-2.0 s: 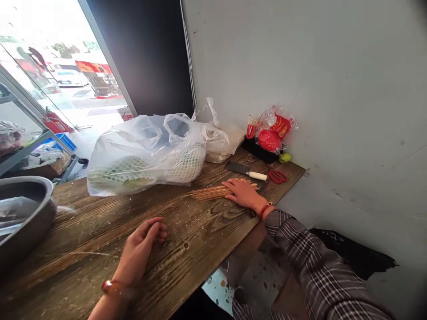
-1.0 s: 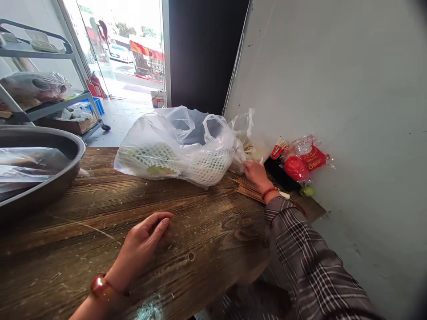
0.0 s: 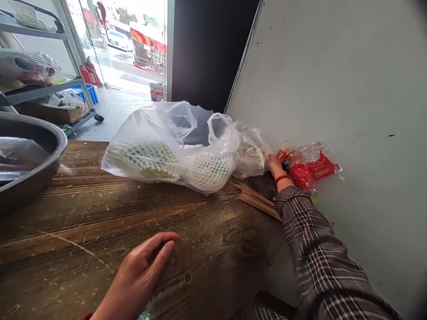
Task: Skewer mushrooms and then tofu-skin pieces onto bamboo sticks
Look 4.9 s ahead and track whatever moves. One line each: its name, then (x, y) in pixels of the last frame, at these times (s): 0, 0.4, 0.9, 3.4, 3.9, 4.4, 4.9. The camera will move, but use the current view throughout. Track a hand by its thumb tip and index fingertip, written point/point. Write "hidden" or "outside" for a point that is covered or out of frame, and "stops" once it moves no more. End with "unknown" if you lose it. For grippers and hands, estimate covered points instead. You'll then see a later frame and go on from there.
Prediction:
translucent shopping bag of assorted ingredients: (251, 154) (252, 151) hidden hidden (256, 161) stops
left hand: (177, 244)/(179, 242) (187, 247)/(188, 246) (194, 254)/(199, 254) (198, 253)/(198, 259) (200, 248)/(201, 248) stops
right hand: (261, 154)/(263, 152) (235, 161)/(232, 153) unknown

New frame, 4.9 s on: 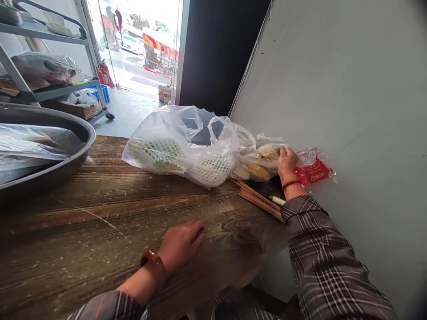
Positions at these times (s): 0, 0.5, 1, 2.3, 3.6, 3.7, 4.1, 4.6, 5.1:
small clear bag of tofu skin: (269, 152) (233, 195) (182, 208) (175, 231) (176, 243) (176, 241) (178, 239) (181, 236) (179, 241)
left hand: (201, 232)/(202, 235) (189, 212)/(192, 211) unknown
right hand: (283, 149)/(278, 153) (267, 137)/(260, 148) (218, 175)/(220, 177) (186, 204)/(180, 209) (172, 222)/(169, 223) (174, 218)/(170, 220) (172, 216)/(171, 218) (169, 218)/(169, 219) (177, 219)/(174, 221)

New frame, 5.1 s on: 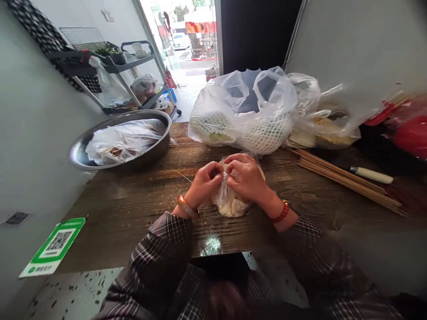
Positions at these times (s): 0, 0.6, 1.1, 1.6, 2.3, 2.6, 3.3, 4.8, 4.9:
small clear bag of tofu skin: (234, 193) (228, 195) (228, 190) (231, 192) (228, 182) (231, 183) (222, 188) (226, 183) (226, 184)
left hand: (225, 176)/(223, 175) (216, 172)/(217, 171) (212, 164)/(211, 158) (223, 181)/(230, 160) (193, 165)/(196, 155) (206, 164)/(206, 149) (175, 152)/(185, 158) (193, 181)/(191, 180) (191, 178)/(190, 179)
right hand: (230, 176)/(228, 177) (226, 181)/(226, 185) (252, 155)/(249, 166) (252, 154)/(229, 154) (266, 153)/(266, 151) (277, 147)/(280, 145) (310, 163)/(315, 155) (256, 167)/(251, 170) (255, 166)/(250, 170)

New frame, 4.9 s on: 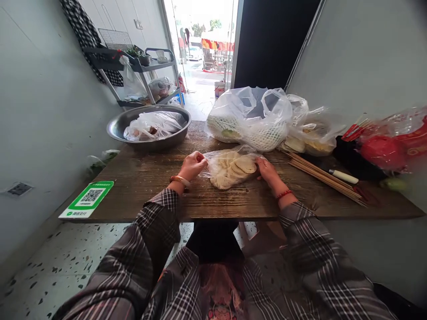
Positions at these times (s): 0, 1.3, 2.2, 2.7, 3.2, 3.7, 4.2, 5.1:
small clear bag of tofu skin: (232, 169) (227, 163) (229, 163) (229, 165) (226, 157) stops
left hand: (206, 159)/(204, 161) (205, 147)/(202, 144) (215, 186)/(219, 151) (216, 184)/(217, 151) (218, 165)/(213, 148) (210, 154)/(213, 150) (211, 156)/(216, 151) (208, 150)/(203, 151)
right hand: (256, 157)/(251, 162) (247, 145)/(244, 143) (226, 196)/(218, 164) (240, 184)/(245, 155) (247, 171)/(248, 155) (302, 163)/(301, 162) (300, 169)/(302, 171) (229, 182)/(227, 174)

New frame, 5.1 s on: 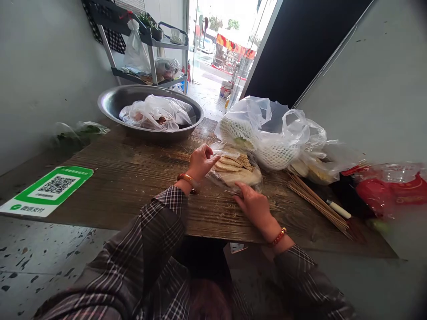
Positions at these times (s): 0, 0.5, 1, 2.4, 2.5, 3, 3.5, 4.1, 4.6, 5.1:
small clear bag of tofu skin: (236, 169) (237, 171) (243, 182) (237, 172) (241, 172) stops
triangular tofu-skin piece: hidden hidden hidden (229, 169) (229, 169) (231, 169) (231, 169) (218, 152) stops
single bamboo skewer: hidden hidden hidden hidden hidden hidden hidden (251, 189) (246, 202) (248, 204)
left hand: (219, 156)/(213, 155) (220, 157)/(219, 160) (233, 158)/(233, 157) (215, 170)/(211, 154) (207, 173)/(209, 153) (229, 171)/(226, 162) (233, 171)/(224, 167) (222, 155)/(216, 150) (221, 155)/(213, 150) (220, 153)/(213, 148)
right hand: (234, 196)/(234, 186) (265, 191)/(266, 192) (280, 177)/(277, 171) (247, 196)/(244, 194) (247, 196)/(245, 196) (245, 194)/(245, 195) (250, 194)/(250, 191) (251, 166)/(246, 166) (234, 182)/(224, 174) (233, 181)/(224, 175)

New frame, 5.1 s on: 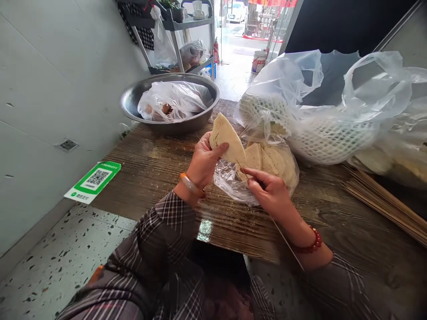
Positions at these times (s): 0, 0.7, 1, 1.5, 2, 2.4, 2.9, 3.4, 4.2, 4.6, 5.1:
triangular tofu-skin piece: (227, 140) (230, 141) (234, 143) (234, 149) (233, 152) (237, 155) (240, 156) (232, 153) (240, 156) (233, 151) (228, 141)
single bamboo skewer: (269, 213) (271, 213) (271, 213) (268, 211) (264, 205) (266, 206) (267, 208) (265, 211) (266, 209) (262, 204) (257, 199)
left hand: (231, 144)/(223, 137) (236, 147)/(227, 138) (241, 151)/(232, 142) (238, 150)/(233, 145) (233, 149)/(232, 148) (239, 154)/(236, 152) (244, 156)/(241, 153) (234, 148)/(229, 146) (242, 153)/(234, 151) (233, 147)/(234, 146) (227, 141)/(231, 138)
right hand: (249, 180)/(240, 171) (249, 179)/(242, 174) (250, 176)/(245, 176) (250, 177)/(246, 176) (250, 176)/(244, 176) (249, 176)/(250, 177) (248, 173)/(256, 175) (245, 177)/(245, 177) (249, 171)/(258, 174) (248, 172)/(252, 171) (243, 176)/(240, 177)

